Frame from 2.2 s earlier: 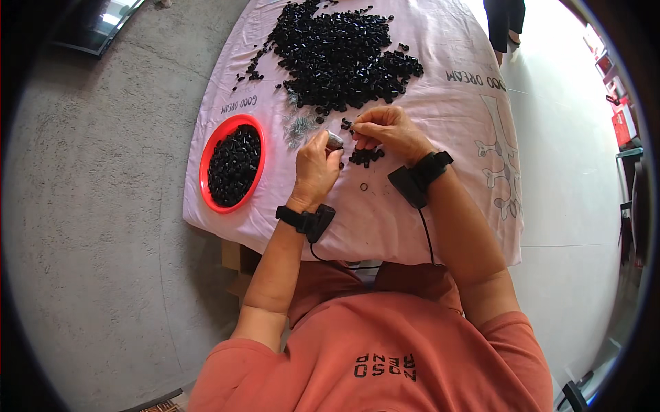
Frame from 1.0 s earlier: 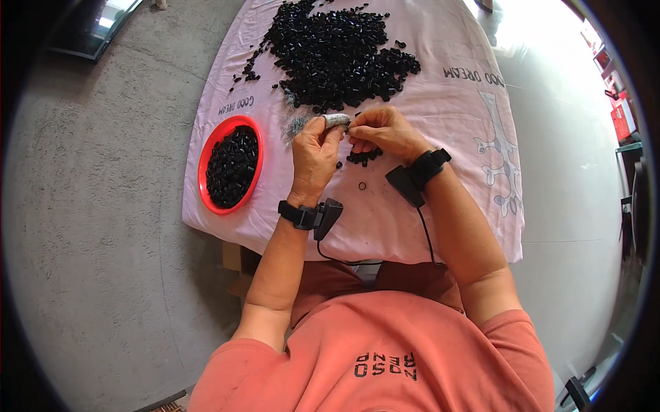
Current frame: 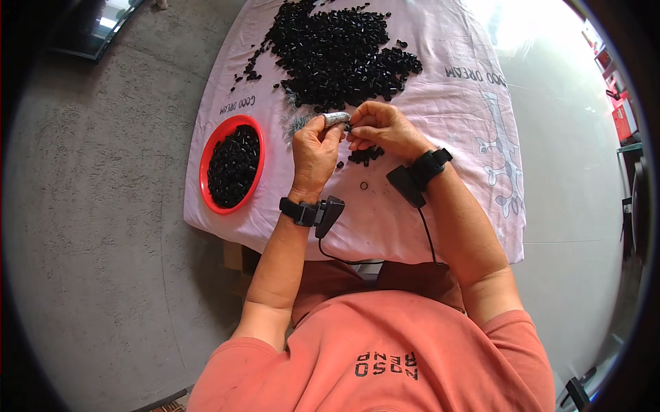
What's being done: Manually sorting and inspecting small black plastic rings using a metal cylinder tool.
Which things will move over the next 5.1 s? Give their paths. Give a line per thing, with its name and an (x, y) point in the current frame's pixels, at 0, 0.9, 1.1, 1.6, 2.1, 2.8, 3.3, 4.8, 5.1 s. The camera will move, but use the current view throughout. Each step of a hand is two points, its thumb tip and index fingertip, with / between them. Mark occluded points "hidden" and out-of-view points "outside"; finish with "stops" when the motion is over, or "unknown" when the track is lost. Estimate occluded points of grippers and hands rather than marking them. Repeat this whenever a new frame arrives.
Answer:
silver metal cylinder tool: (336, 118) (343, 118) (348, 119) (353, 115) (348, 114) (345, 112) (343, 113) hidden (348, 119)
left hand: (340, 125)/(344, 119) (346, 126)/(349, 121) (349, 129)/(350, 122) (351, 132)/(353, 119) (346, 135)/(347, 120) (345, 128)/(348, 116) (343, 128)/(345, 120) (332, 141)/(335, 131) (343, 129)/(346, 122)
right hand: (353, 129)/(350, 123) (357, 127)/(356, 118) (359, 128)/(358, 119) (359, 122)/(352, 113) (352, 126)/(347, 106) (352, 125)/(344, 110) (350, 131)/(342, 111) (376, 99)/(369, 89) (368, 104)/(361, 96)

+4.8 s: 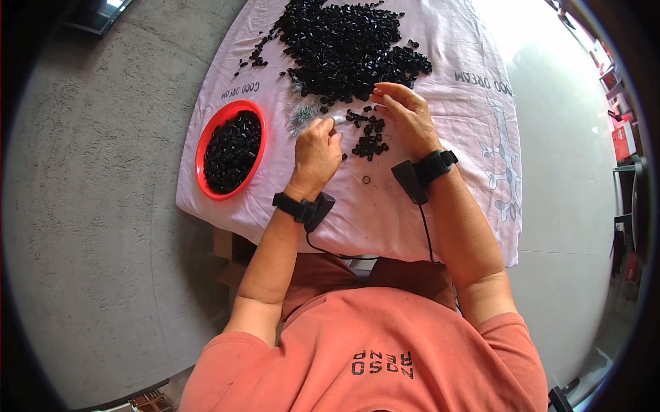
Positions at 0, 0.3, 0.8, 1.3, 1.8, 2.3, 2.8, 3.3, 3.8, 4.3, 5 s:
silver metal cylinder tool: hidden (354, 112) (345, 109) (343, 105) (305, 121) (313, 130) (315, 128) (312, 127) (312, 129) (327, 117) (319, 117)
left hand: (337, 133)/(340, 123) (348, 122)/(351, 115) (350, 120)/(348, 118) (352, 117)/(351, 113) (309, 127)/(309, 123) (314, 138)/(311, 134) (312, 139)/(315, 131) (310, 135)/(312, 128) (311, 137)/(316, 133) (338, 133)/(337, 122) (333, 126)/(330, 118)
right hand: (385, 95)/(377, 85) (376, 99)/(369, 91) (363, 118)/(358, 110) (362, 119)/(358, 114) (365, 109)/(357, 104) (366, 110)/(358, 103) (366, 110)/(358, 106) (364, 111)/(357, 108) (364, 112)/(357, 109) (356, 125)/(350, 123) (353, 129)/(354, 131)

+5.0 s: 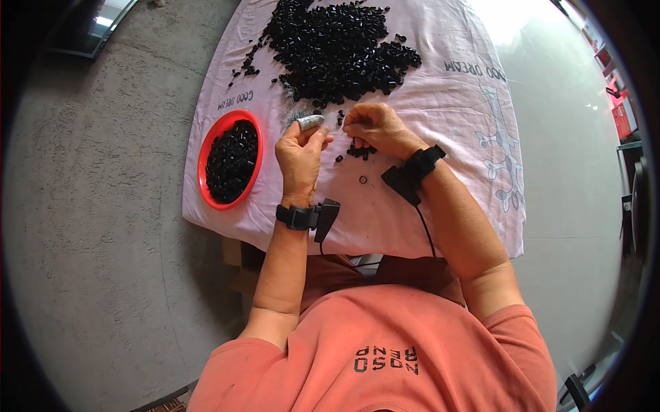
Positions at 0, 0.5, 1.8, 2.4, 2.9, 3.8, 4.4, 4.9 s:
silver metal cylinder tool: (310, 122) (311, 126) (311, 113) (297, 110) (320, 105) (330, 110) (329, 102) (336, 98)
small black plastic ring: (353, 113) (360, 105) (361, 100) (361, 102) (354, 111) (349, 115) (353, 104) (352, 102)
left hand: (326, 129)/(322, 121) (322, 133)/(322, 125) (318, 120)/(323, 114) (302, 116)/(305, 108) (329, 111)/(330, 104) (341, 120)/(340, 116) (342, 105)/(342, 101) (347, 99)/(347, 95)
right hand: (345, 131)/(347, 131) (361, 106)/(353, 100) (366, 100)/(359, 93) (364, 105)/(356, 97) (357, 115)/(351, 106) (352, 121)/(347, 116) (360, 101)/(355, 100) (358, 101)/(352, 100)

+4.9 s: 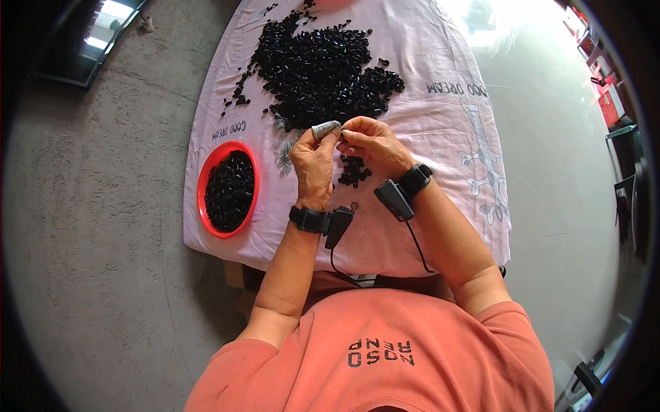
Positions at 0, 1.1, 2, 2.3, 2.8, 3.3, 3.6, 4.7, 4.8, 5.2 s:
silver metal cylinder tool: (325, 129) (323, 132) (321, 135) (318, 135) (320, 135) (320, 140) (319, 141) (320, 144) stops
small black plastic ring: (340, 132) (338, 135) (337, 140) (336, 139) hidden hidden hidden (334, 152) (336, 151) (336, 147)
left hand: (335, 130)/(335, 125) (333, 132)/(333, 128) (332, 133)/(332, 130) (328, 135)/(327, 132) (329, 135)/(328, 131) (329, 140)/(329, 136) (329, 142)/(329, 138) (326, 148)/(325, 145) stops
right hand: (346, 130)/(340, 129) (343, 133)/(339, 132) (341, 140)/(338, 140) (342, 138)/(339, 135) (340, 141)/(335, 137) (336, 143)/(330, 144) (337, 143)/(331, 146) (340, 152)/(332, 149) (340, 151)/(332, 149) (340, 146)/(334, 147)

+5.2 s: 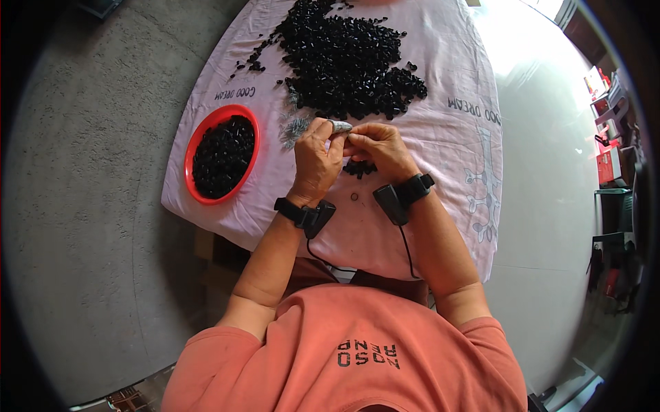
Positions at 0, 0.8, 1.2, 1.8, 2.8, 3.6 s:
silver metal cylinder tool: (340, 127) (322, 155) (376, 139) (377, 144) (330, 132) (324, 124)
small black plastic ring: (349, 135) (368, 116) (374, 113) (370, 117) (346, 135) (342, 138)
left hand: (342, 133)/(344, 129) (323, 161)/(326, 157) (374, 149)/(377, 142) (383, 153)/(380, 149) (337, 139)/(340, 136) (336, 131)/(336, 124)
right hand: (353, 135)/(346, 134) (374, 116)/(367, 115) (381, 113)/(375, 112) (375, 116)/(367, 115) (353, 135)/(346, 135) (349, 138)/(341, 140)

